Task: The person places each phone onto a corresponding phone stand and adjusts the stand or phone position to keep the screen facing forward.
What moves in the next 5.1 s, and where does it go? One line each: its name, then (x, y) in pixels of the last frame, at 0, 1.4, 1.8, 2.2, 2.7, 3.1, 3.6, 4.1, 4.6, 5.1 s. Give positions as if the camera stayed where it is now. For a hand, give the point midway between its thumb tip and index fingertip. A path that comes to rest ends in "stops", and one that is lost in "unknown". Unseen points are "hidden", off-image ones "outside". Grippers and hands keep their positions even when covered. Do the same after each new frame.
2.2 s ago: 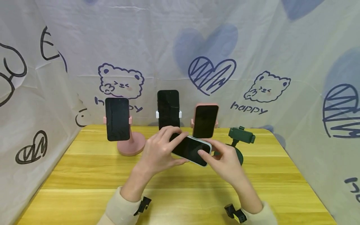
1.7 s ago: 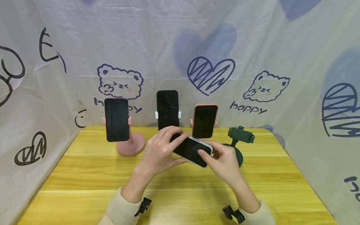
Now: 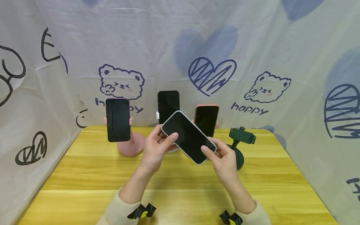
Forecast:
smartphone in a pale blue-white case: (188, 137) (190, 152) (199, 142) (202, 138) (217, 133) (239, 119) (262, 110) (258, 114) (255, 118) (257, 118)
left hand: (175, 131) (183, 144) (187, 146) (189, 142) (200, 135) (210, 127) (223, 130) (230, 128) stops
right hand: (201, 142) (195, 148) (203, 142) (205, 140) (216, 135) (237, 123) (257, 113) (254, 116) (252, 117) (252, 119)

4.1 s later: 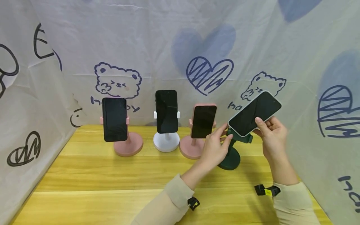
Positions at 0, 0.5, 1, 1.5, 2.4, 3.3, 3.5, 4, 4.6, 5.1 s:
smartphone in a pale blue-white case: (255, 114) (252, 117) (253, 118) (254, 117) (252, 117) (247, 117) (245, 118) stops
right hand: (250, 116) (249, 116) (249, 119) (249, 120) (248, 121) (244, 122) (247, 124) (243, 119) (250, 100) (249, 101)

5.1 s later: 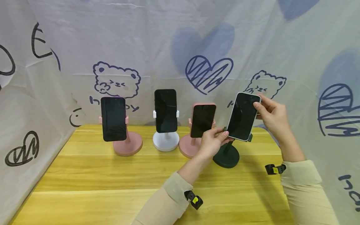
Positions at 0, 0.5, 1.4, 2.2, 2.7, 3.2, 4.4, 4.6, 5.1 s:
smartphone in a pale blue-white case: (244, 116) (244, 117) (242, 118) (243, 119) (242, 120) (242, 121) (241, 125) stops
right hand: (249, 100) (250, 101) (250, 101) (250, 103) (249, 104) (249, 106) (249, 109) (248, 110) (248, 112)

